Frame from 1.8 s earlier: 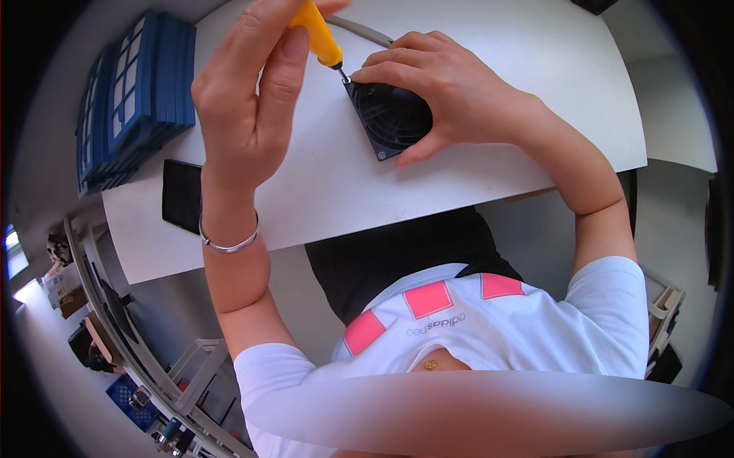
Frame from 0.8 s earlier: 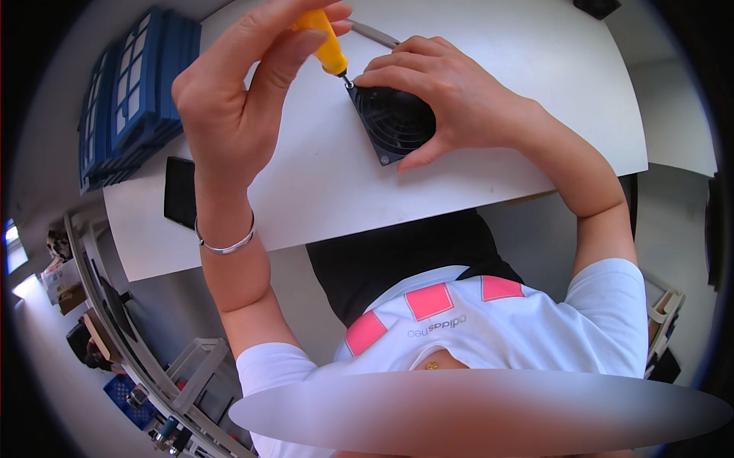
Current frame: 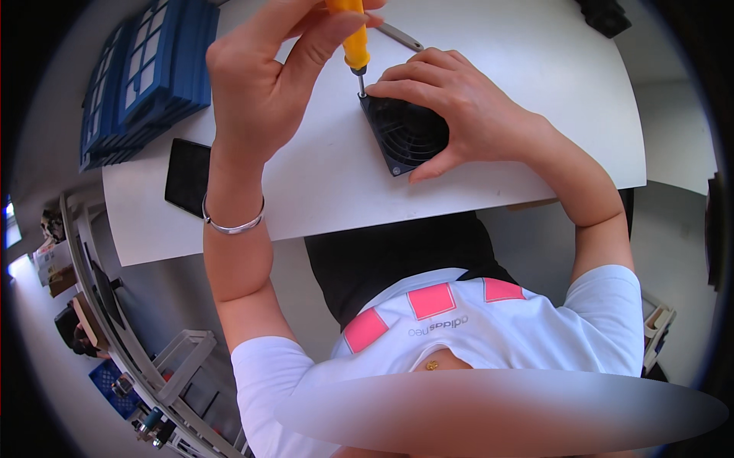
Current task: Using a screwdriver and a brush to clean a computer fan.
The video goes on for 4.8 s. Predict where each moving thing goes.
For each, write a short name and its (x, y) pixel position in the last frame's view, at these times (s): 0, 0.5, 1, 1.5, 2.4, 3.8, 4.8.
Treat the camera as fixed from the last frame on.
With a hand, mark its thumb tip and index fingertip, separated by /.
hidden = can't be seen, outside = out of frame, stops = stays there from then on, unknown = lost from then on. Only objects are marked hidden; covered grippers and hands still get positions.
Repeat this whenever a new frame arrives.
yellow-handled screwdriver: (356, 50) (353, 52) (346, 53) (338, 62) (358, 64) (367, 65) (365, 56)
left hand: (362, 31)/outside (379, 27)/outside (359, 26)/outside (352, 27)/outside (386, 41)/(362, 1) (377, 49)/(368, 3) (377, 52)/(360, 5)
right hand: (416, 166)/(377, 91) (417, 166)/(375, 89) (416, 169)/(374, 89) (417, 168)/(374, 89) (416, 171)/(369, 88) (400, 159)/(367, 88) (400, 156)/(369, 87)

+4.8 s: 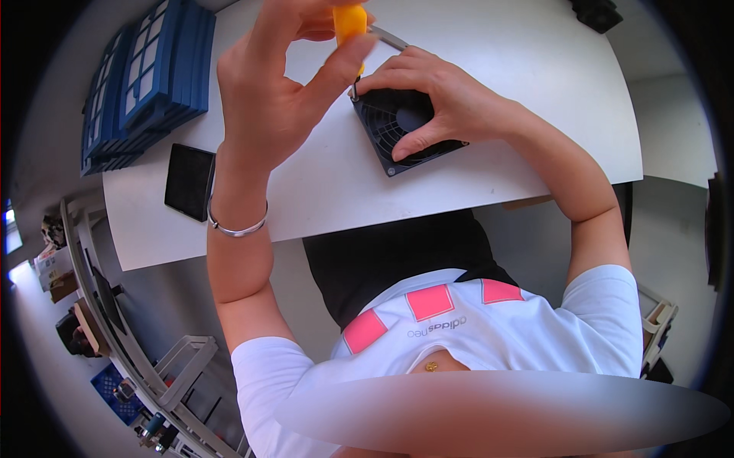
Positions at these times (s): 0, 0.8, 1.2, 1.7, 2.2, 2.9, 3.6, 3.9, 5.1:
yellow-handled screwdriver: (354, 60) (345, 65) (342, 55) (355, 62) (345, 68) (344, 65) (352, 70) (352, 75) (303, 77)
left hand: (366, 55)/(348, 10) (336, 41)/(338, 0) (356, 31)/outside (355, 46)/(348, 2) (353, 49)/(341, 12) (345, 39)/(336, 3) (342, 56)/(372, 17) (333, 66)/(366, 38) (291, 73)/(269, 80)

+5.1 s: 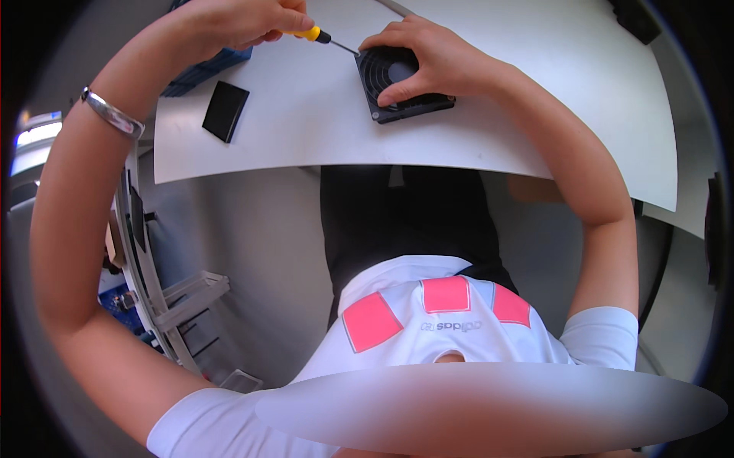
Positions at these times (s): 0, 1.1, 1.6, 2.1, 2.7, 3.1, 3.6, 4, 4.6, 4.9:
yellow-handled screwdriver: (312, 33) (324, 77) (331, 89) (334, 89) (301, 100) (361, 219) (371, 237) (355, 234) (363, 239) (363, 238)
black computer fan: (401, 76) (401, 76) (401, 76) (401, 76) (401, 76) (402, 100) (406, 84) stops
left hand: (300, 29)/(287, 35) (322, 92)/(308, 83) (310, 97)/(309, 87) (318, 87)/(311, 81) (304, 108)/(291, 95) (371, 226)/(373, 212) (378, 244)/(378, 227) (363, 243)/(364, 227) (369, 246)/(371, 231) (369, 246)/(371, 230)
right hand: (382, 103)/(365, 48) (384, 132)/(347, 89) (384, 132)/(346, 87) (374, 110)/(353, 79) (370, 90)/(357, 76) (389, 138)/(363, 90) (396, 116)/(374, 86) (428, 145)/(426, 122) (422, 141)/(415, 131) (457, 113)/(458, 90)

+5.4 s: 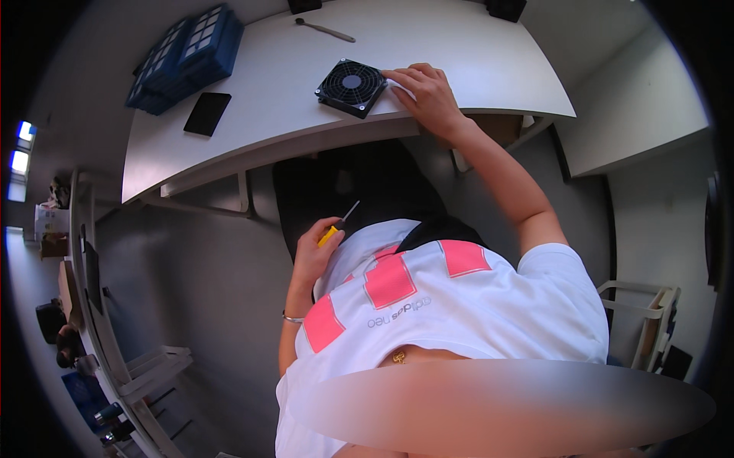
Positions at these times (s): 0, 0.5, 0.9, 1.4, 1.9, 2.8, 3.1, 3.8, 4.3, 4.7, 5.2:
yellow-handled screwdriver: (334, 229) (336, 228) (336, 229) (334, 230) (340, 229) (343, 229) (341, 228) (281, 111) (288, 93) (292, 87) (293, 88)
left hand: (341, 234)/(338, 223) (343, 234)/(341, 223) (343, 234)/(340, 224) (343, 234)/(339, 223) (349, 235)/(346, 223) (353, 232)/(348, 221) (347, 229)/(347, 221) (289, 112)/(287, 104) (288, 94)/(284, 89) (286, 89)/(275, 85) (292, 88)/(279, 88)
right hand: (395, 90)/(386, 73) (390, 89)/(379, 63) (389, 87)/(379, 63) (335, 103)/(317, 90) (340, 102)/(322, 95) (348, 100)/(330, 95) (348, 101)/(331, 91) (320, 91)/(310, 86) (315, 91)/(306, 89) stops

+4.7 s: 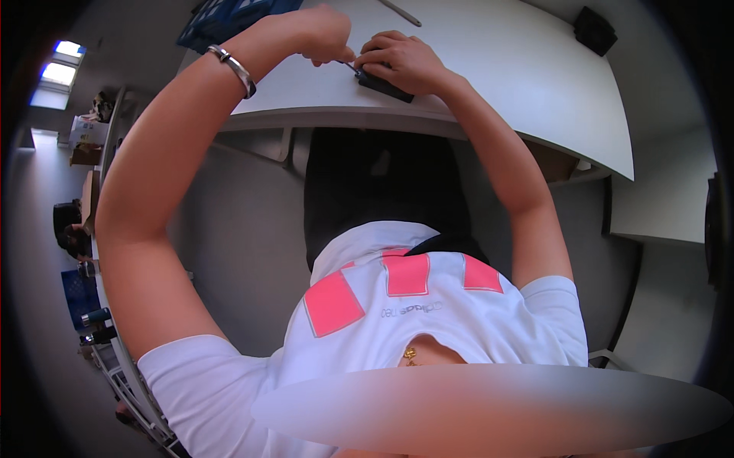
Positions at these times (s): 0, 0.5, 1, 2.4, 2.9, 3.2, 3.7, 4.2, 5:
left hand: (336, 61)/(326, 54) (341, 61)/(330, 57) (345, 64)/(329, 60) (349, 60)/(342, 59) (357, 71)/(353, 70) (317, 74)/(311, 75) (347, 66)/(342, 63) (335, 76)/(336, 74) (322, 20)/(310, 18)

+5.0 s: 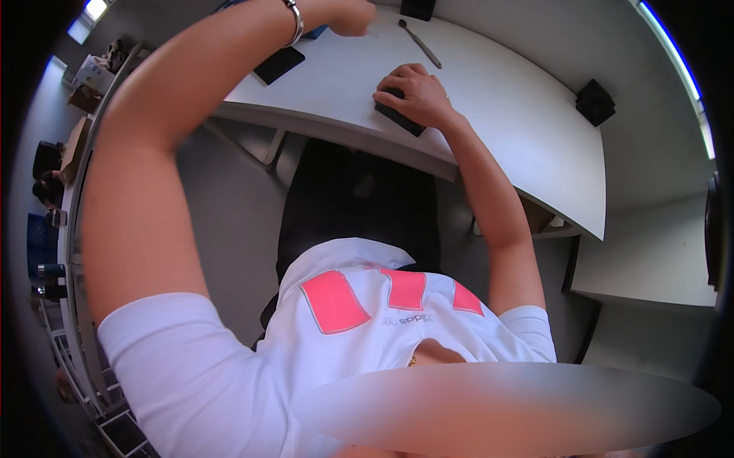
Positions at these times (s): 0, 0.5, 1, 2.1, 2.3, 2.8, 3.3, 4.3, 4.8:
yellow-handled screwdriver: hidden (351, 30) (358, 11) stops
black computer fan: (403, 109) (403, 109) (403, 109) (404, 109) (402, 109) (404, 102) (407, 91) (407, 83) (409, 82)
gray toothbrush: (420, 42) (420, 42) (429, 62) (403, 44) stops
left hand: (354, 38)/(343, 32) (348, 39)/(351, 31) (418, 54)/(439, 44) (400, 24)/(402, 27) (391, 17)/(392, 26) (395, 24)/(395, 33) (391, 22)/(390, 31) (387, 18)/(385, 19) (381, 14)/(383, 22)
right hand: (376, 98)/(381, 91) (395, 57)/(402, 48) (430, 66)/(438, 65) (429, 122)/(411, 65) (422, 116)/(413, 68) (425, 118)/(416, 68) (423, 108)/(421, 64) (419, 104)/(421, 63) (429, 114)/(422, 60)

